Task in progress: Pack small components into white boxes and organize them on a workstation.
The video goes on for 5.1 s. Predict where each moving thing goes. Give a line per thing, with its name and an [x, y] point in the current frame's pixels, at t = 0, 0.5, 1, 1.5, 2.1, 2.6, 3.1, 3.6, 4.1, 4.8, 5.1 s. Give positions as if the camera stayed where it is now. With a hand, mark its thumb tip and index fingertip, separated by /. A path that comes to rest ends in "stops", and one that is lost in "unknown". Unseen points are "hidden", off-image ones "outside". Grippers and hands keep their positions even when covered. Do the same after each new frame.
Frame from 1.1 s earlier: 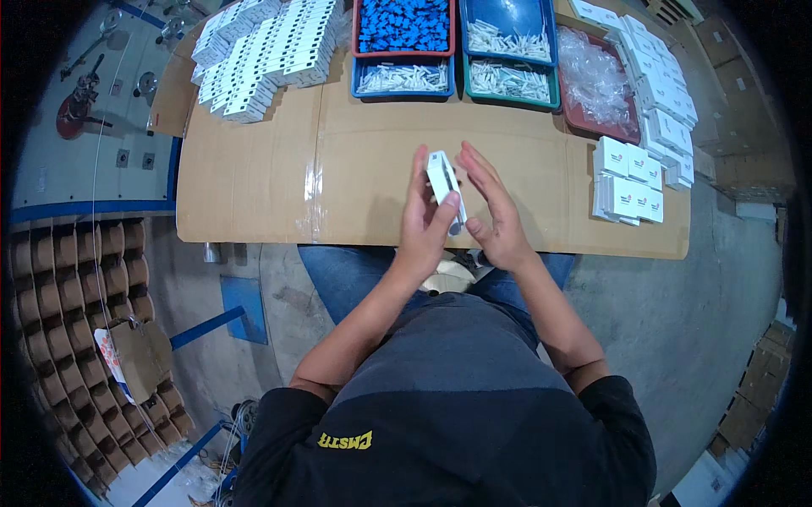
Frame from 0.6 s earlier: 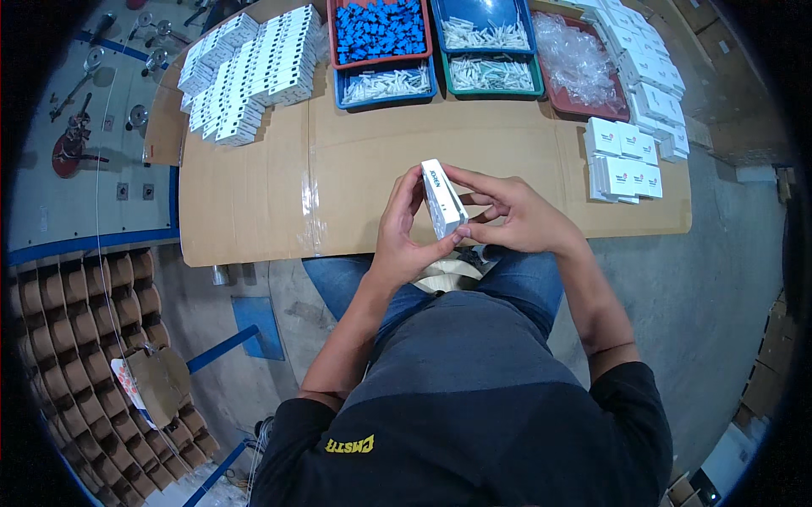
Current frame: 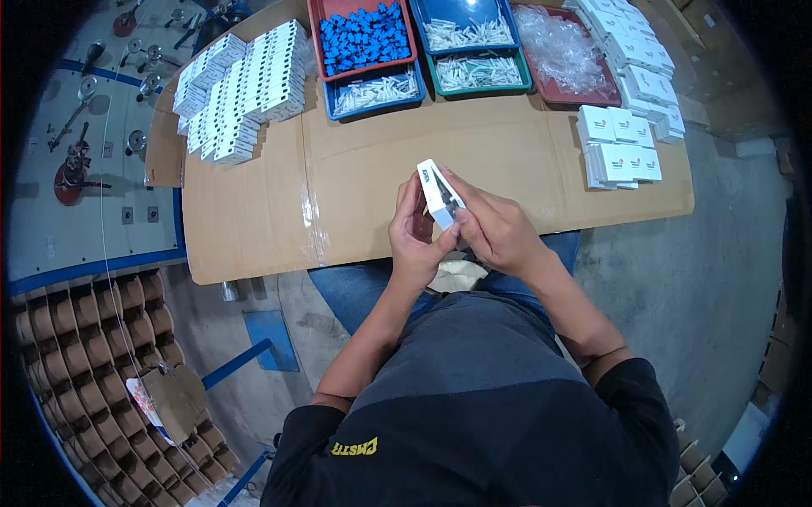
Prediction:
white square plastic box base: [434, 196] [432, 205] [427, 203] [422, 203] [410, 194] [411, 184] stops
white square lid: [448, 191] [453, 208] [452, 206] [485, 172] [483, 179] [493, 173] stops
left hand: [464, 226]/[426, 166] [450, 221]/[431, 186] [429, 210]/[428, 187] [431, 214]/[402, 179] [434, 215]/[383, 180] [434, 205]/[386, 169] [431, 207]/[376, 177] [430, 208]/[373, 181] [483, 220]/[472, 224] [481, 228]/[465, 206] [483, 230]/[470, 206]
right hand: [462, 214]/[448, 172] [463, 201]/[450, 173] [457, 186]/[445, 176] [496, 160]/[493, 167] [485, 200]/[489, 176] [482, 196]/[491, 172] [483, 197]/[490, 176] [515, 161]/[523, 141] [572, 68]/[574, 55] [561, 26]/[562, 26] [559, 33]/[563, 33]

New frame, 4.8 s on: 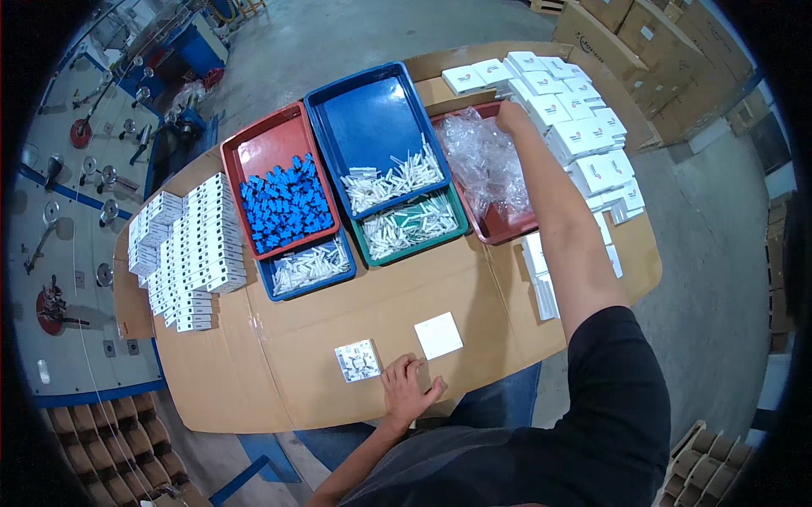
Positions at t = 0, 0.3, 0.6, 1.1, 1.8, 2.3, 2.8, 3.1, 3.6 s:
small clear plastic bag: hidden hidden hidden [506, 97] [543, 186] [431, 358] [363, 378] [376, 390] [361, 390]
left hand: [439, 379]/[420, 362] [442, 380]/[425, 361] [439, 380]/[422, 362] [439, 378]/[423, 360] [434, 375]/[418, 359] [422, 351]/[431, 355] [346, 381]/[359, 378] [360, 397]/[369, 388] [342, 394]/[355, 392]
right hand: [500, 116]/[501, 114] [500, 122]/[503, 119] [494, 110]/[497, 109] [504, 95]/[510, 95] [547, 172]/[533, 160] [450, 355]/[442, 325] [414, 370]/[415, 370] [390, 392]/[386, 378] [407, 368]/[402, 367]

